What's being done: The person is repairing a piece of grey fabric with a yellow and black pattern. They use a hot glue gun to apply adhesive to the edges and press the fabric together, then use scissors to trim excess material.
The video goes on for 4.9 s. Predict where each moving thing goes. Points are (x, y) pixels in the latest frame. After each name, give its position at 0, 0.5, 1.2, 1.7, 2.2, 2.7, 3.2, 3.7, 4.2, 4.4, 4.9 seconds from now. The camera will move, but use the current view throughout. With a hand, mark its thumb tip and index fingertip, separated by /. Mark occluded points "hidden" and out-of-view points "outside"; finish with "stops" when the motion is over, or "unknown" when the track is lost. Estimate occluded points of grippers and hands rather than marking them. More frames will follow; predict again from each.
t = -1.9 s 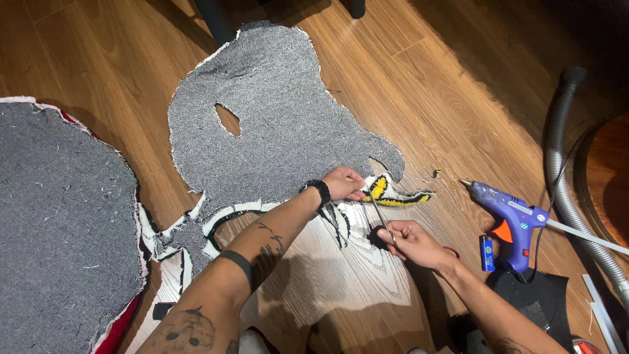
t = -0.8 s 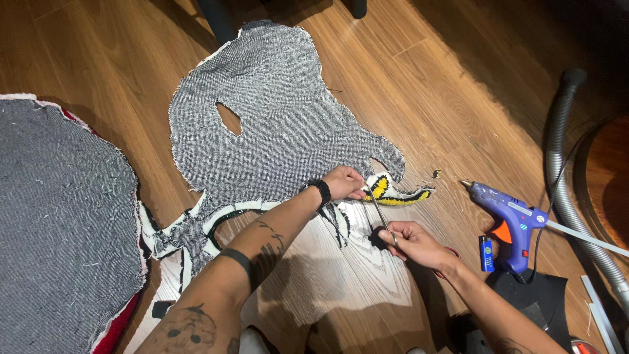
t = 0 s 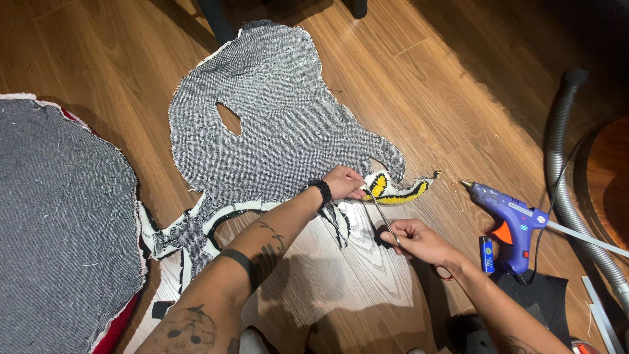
small silver scissors: (386, 221) (387, 220) (383, 255) (377, 272) (380, 264) stops
left hand: (362, 183)/(361, 181) (363, 182)/(361, 181) (363, 196)/(363, 196) (352, 204)/(362, 200) (348, 201)/(351, 197) (341, 191)/(344, 192) (336, 189)/(343, 186) (339, 190)/(337, 194) (340, 189)/(339, 185) (341, 187)/(340, 183) (336, 192)/(340, 182)
right hand: (383, 234)/(396, 246) (380, 232)/(392, 243) (392, 283)/(399, 274) (373, 258)/(375, 254) (358, 217)/(366, 206) (357, 204)/(356, 202) (359, 207)/(354, 202) (361, 206)/(355, 201) (359, 217)/(350, 206) (341, 223)/(340, 203) (337, 217)/(343, 192)

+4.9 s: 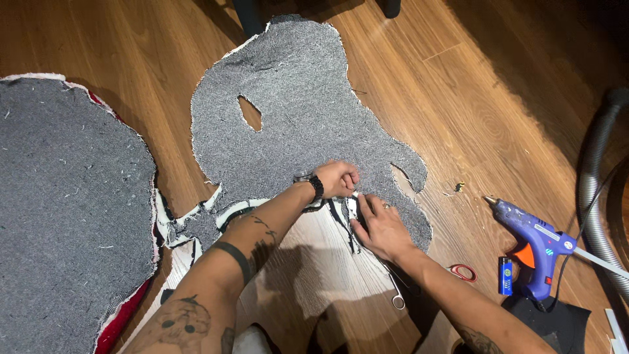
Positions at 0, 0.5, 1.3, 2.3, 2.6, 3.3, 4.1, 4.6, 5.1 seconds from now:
left hand: (352, 197)/(357, 186) (349, 191)/(354, 186) (347, 189)/(350, 185) (350, 193)/(349, 194) (354, 193)/(352, 196) (356, 202)/(355, 199) (359, 198)/(356, 194) (357, 197)/(357, 192) (364, 200)/(366, 202)
right hand: (351, 223)/(359, 198) (354, 229)/(359, 201) (340, 224)/(358, 194) (352, 215)/(363, 195) (371, 208)/(364, 196) (379, 209)/(374, 202) (383, 222)/(375, 217) (382, 218)/(370, 207) (539, 262)/(548, 266)

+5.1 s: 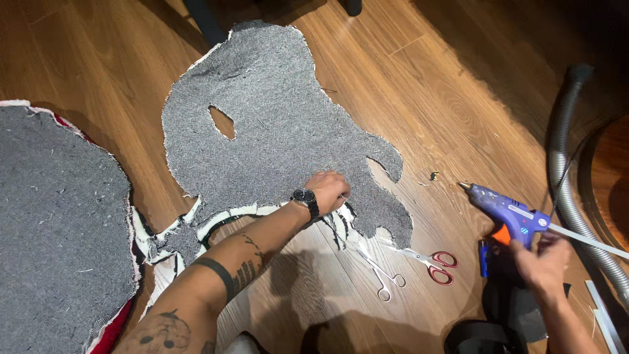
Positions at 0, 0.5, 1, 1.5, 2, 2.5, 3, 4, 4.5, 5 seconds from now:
blue hot glue gun: (512, 217) (532, 217) (557, 200) (494, 190) (399, 187) (392, 185) (390, 186) (397, 192) (400, 195) (405, 199)
left hand: (343, 199)/(345, 200) (354, 219)/(348, 215) (354, 211)/(340, 220) (350, 198)/(338, 214) (344, 204)/(345, 205) (344, 205)/(348, 209) (345, 205)/(351, 211) (349, 210)/(346, 208) (349, 213)/(346, 209) (349, 216)/(345, 209)
right hand: (517, 242)/(526, 245) (524, 250)/(536, 244) (558, 219)/(553, 223) (489, 211)/(479, 200) (394, 199)/(400, 194) (394, 192)/(400, 191) (392, 193)/(399, 193) (392, 199)/(401, 205) (397, 203)/(406, 208) (403, 206)/(412, 212)

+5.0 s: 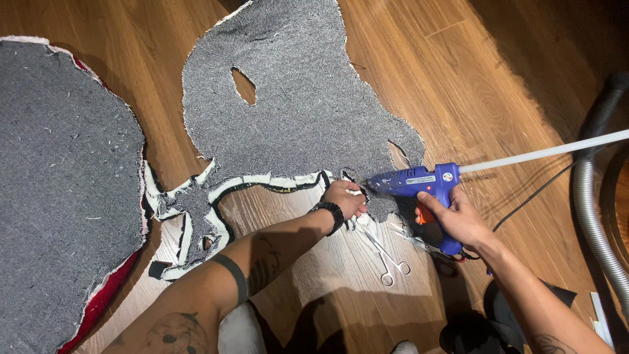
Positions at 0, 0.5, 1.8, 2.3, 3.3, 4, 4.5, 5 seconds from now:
blue hot glue gun: (427, 187) (431, 193) (448, 200) (495, 208) (531, 226) stops
left hand: (363, 199)/(359, 192) (363, 203)/(360, 196) (368, 207)/(361, 197) (363, 212)/(365, 198) (358, 220)/(356, 200) (354, 220)/(350, 201) (346, 210)/(353, 189) (345, 209)/(359, 182)
right hand: (422, 194)/(430, 201) (428, 200)/(437, 209) (434, 202)/(444, 216) (502, 211)/(485, 227) (542, 222)/(530, 244) (538, 213)/(552, 226) (354, 232)/(352, 205) (356, 226)/(361, 193)

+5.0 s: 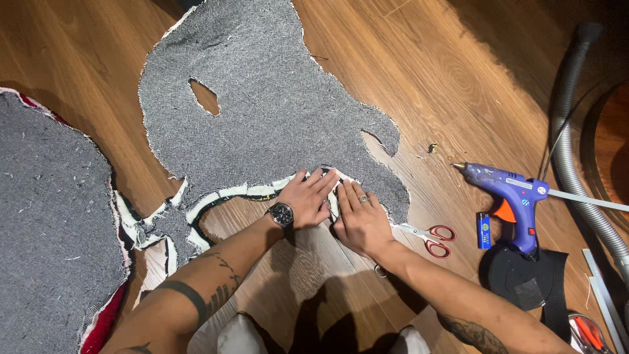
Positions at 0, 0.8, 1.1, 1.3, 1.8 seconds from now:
left hand: (326, 205)/(337, 176) (324, 202)/(337, 172) (322, 199)/(333, 169) (323, 197)/(333, 169) (315, 178)/(316, 162)
right hand: (339, 221)/(339, 187) (332, 215)/(339, 178) (332, 211)/(339, 178) (335, 205)/(339, 176) (337, 201)/(340, 171)

